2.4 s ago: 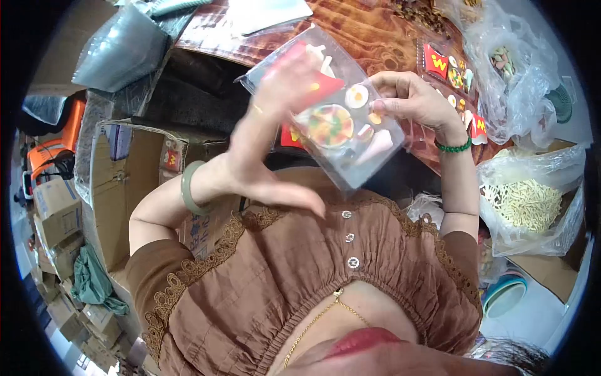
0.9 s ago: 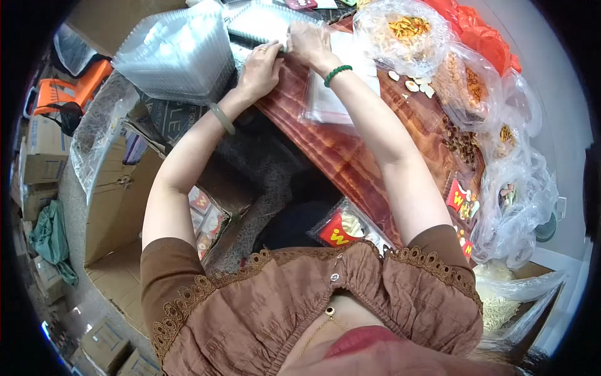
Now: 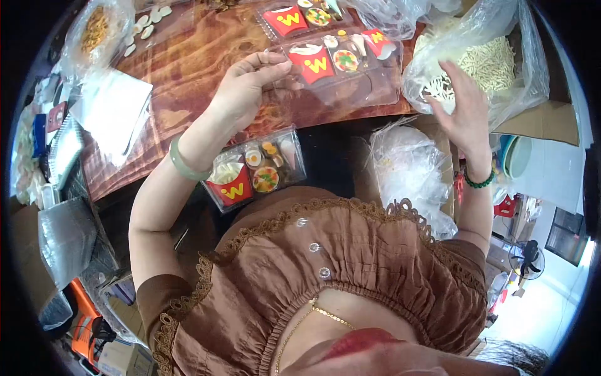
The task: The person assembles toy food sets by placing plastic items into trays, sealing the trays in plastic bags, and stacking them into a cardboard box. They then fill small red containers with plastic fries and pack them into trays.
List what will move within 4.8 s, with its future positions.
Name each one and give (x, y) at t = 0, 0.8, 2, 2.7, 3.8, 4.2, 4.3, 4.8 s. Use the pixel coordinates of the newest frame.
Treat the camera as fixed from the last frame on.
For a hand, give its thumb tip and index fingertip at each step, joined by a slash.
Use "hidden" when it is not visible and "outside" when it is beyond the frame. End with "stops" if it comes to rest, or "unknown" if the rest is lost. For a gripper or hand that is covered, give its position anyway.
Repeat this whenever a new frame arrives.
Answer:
toy food tray with pale pink cone: (329, 56) (326, 60) (225, 86) (220, 90) (184, 91) (181, 92) (179, 89) (172, 93)
clear plastic tray lid: (352, 80) (327, 60) (224, 87) (219, 91) (182, 92) (180, 93) (178, 91) hidden
left hand: (284, 64)/(284, 63) (228, 62)/(221, 49) (118, 114)/(117, 113) (120, 101)/(117, 103) (131, 103)/(130, 100) (143, 105)/(141, 101) (140, 112)/(137, 108) (165, 115)/(161, 114)
right hand: (427, 105)/(439, 72) (350, 79)/(317, 36) (237, 119)/(203, 79) (231, 123)/(200, 79) (192, 105)/(156, 89) (185, 110)/(151, 85) (185, 109)/(154, 81) (173, 109)/(164, 70)

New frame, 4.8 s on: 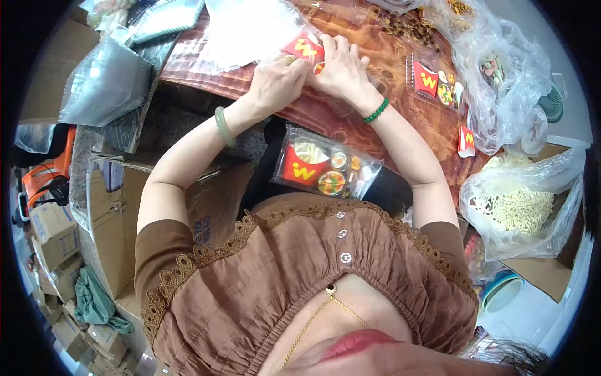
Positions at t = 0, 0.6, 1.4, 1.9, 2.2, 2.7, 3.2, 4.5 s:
toy food tray with pale pink cone: (319, 59) (341, 100) (319, 155) (320, 150) (321, 149) (323, 153) (319, 160) (318, 167)
clear self-seal plastic bag: (277, 36) (336, 93) (319, 146) (321, 142) (322, 141) (323, 152) (320, 159) (318, 167)
left hand: (306, 70)/(303, 67) (338, 108)/(354, 88) (297, 89)/(306, 89) (304, 87)/(309, 81) (299, 89)/(304, 86) (294, 118)/(294, 118) (301, 141)/(314, 113) (233, 82)/(232, 58)
right hand: (308, 71)/(325, 37) (376, 140)/(370, 109) (356, 97)/(355, 96) (318, 80)/(312, 74) (385, 41)/(377, 37) (360, 112)/(361, 114) (367, 114)/(362, 103) (171, 27)/(179, 16)

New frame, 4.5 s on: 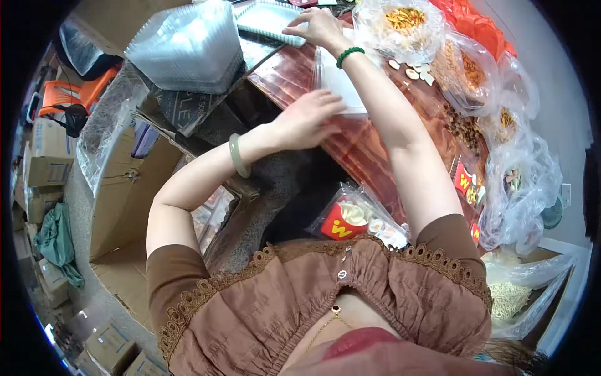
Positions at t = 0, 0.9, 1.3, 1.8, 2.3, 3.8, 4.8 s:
toy food tray with pale green cone: (469, 185) (469, 185) (469, 185) (469, 185) (465, 192) (423, 169) (417, 162)
clear plastic tray lid: (270, 19) (269, 17) (455, 106) (479, 197) (469, 196) (427, 171) (422, 164)
left hand: (335, 131)/(345, 110) (289, 56)/(284, 34) (373, 36)/(370, 21) (472, 170)/(466, 162) (413, 144)/(417, 133) (374, 94)/(370, 84) (376, 103)/(369, 96)
right hand: (287, 36)/(296, 29) (297, 28)/(299, 22) (479, 122)/(480, 90) (465, 218)/(478, 183) (456, 214)/(472, 178) (409, 188)/(430, 150) (410, 182)/(422, 139)

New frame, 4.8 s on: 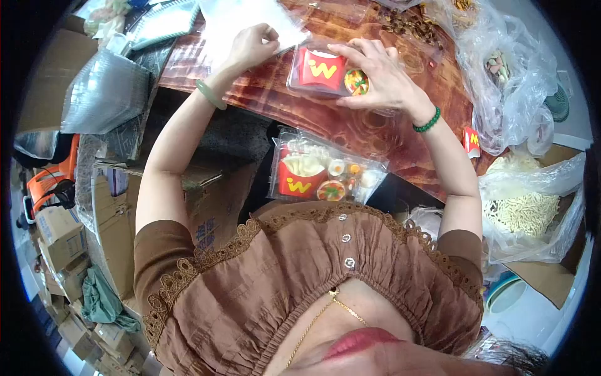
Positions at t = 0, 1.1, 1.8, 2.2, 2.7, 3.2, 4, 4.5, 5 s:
toy food tray with pale green cone: (343, 75) (336, 60) (320, 60) (315, 57) (357, 149) (323, 164) (325, 159) (333, 163) (332, 170)
clear plastic tray lid: (343, 75) (336, 60) hidden hidden hidden hidden hidden hidden hidden
clear self-seal plastic bag: (254, 28) (266, 37) (283, 40) (310, 56) (358, 161) (322, 155) (325, 149) (334, 164) (333, 172)
left hand: (278, 39)/(270, 36) (298, 52)/(301, 46) (311, 61)/(311, 39) (358, 85)/(369, 76) (415, 28)/(436, 45) (296, 92)/(304, 90) (295, 96)/(307, 94) (294, 134)/(297, 133) (312, 152)/(317, 124)
right hand: (345, 101)/(335, 48) (336, 76)/(320, 32) (331, 91)/(335, 29) (365, 86)/(367, 59) (455, 77)/(450, 59) (346, 81)/(356, 75) (452, 52)/(445, 50) (372, 126)/(372, 129) (384, 122)/(378, 118)

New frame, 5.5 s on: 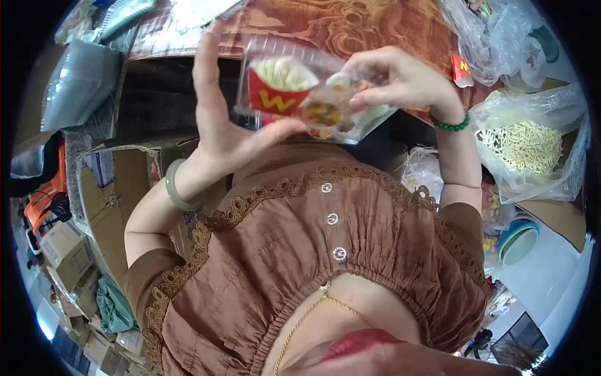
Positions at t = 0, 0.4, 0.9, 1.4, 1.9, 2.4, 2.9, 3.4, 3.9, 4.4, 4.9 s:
toy food tray with pale green cone: (305, 91) (308, 118) (272, 118) (243, 147) (239, 139) (184, 139) (119, 202) (163, 171) (165, 167) stops
clear self-seal plastic bag: (305, 91) (308, 118) (272, 118) (243, 147) (239, 139) (184, 139) (119, 202) (163, 171) (165, 167) stops
small stack of clear plastic trays: hidden hidden hidden hidden hidden hidden hidden hidden hidden (40, 118) (48, 108)
left hand: (295, 126)/(228, 42) (288, 116)/(243, 74) (269, 124)/(227, 83) (258, 154)/(208, 125) (251, 167)/(219, 137) (177, 174)/(182, 140) (131, 220)/(137, 205) (181, 181)/(180, 177) (165, 174)/(169, 183) (59, 149)/(58, 167) (59, 97)/(58, 124)
right hand: (353, 99)/(342, 76) (350, 124)/(355, 104) (408, 138)/(415, 123) (277, 120)/(261, 87) (257, 131)/(261, 112) (183, 118)/(194, 105) (92, 112)/(101, 110) (159, 91)/(171, 80) (145, 94)/(142, 82) (53, 116)/(54, 94) (62, 91)/(64, 83)

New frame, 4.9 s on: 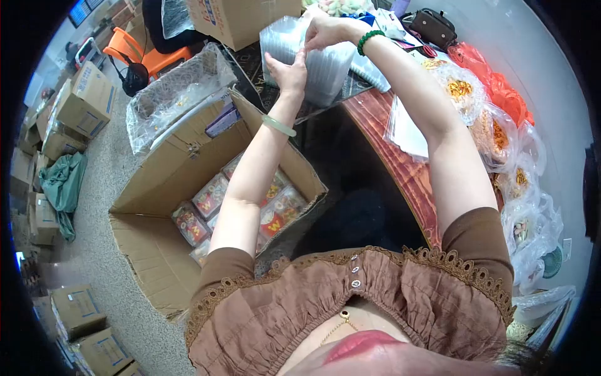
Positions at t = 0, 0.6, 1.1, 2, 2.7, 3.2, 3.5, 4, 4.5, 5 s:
small stack of clear plastic trays: (286, 36) (290, 34) (377, 89) (490, 229) (484, 210) (439, 173) (437, 164) (475, 191) (475, 209) (469, 204)
empty clear plastic tray: hidden hidden hidden hidden hidden (455, 203) (460, 191) (489, 207) stops
empty clear plastic tray: hidden hidden hidden hidden hidden hidden hidden hidden (489, 223) (475, 240)

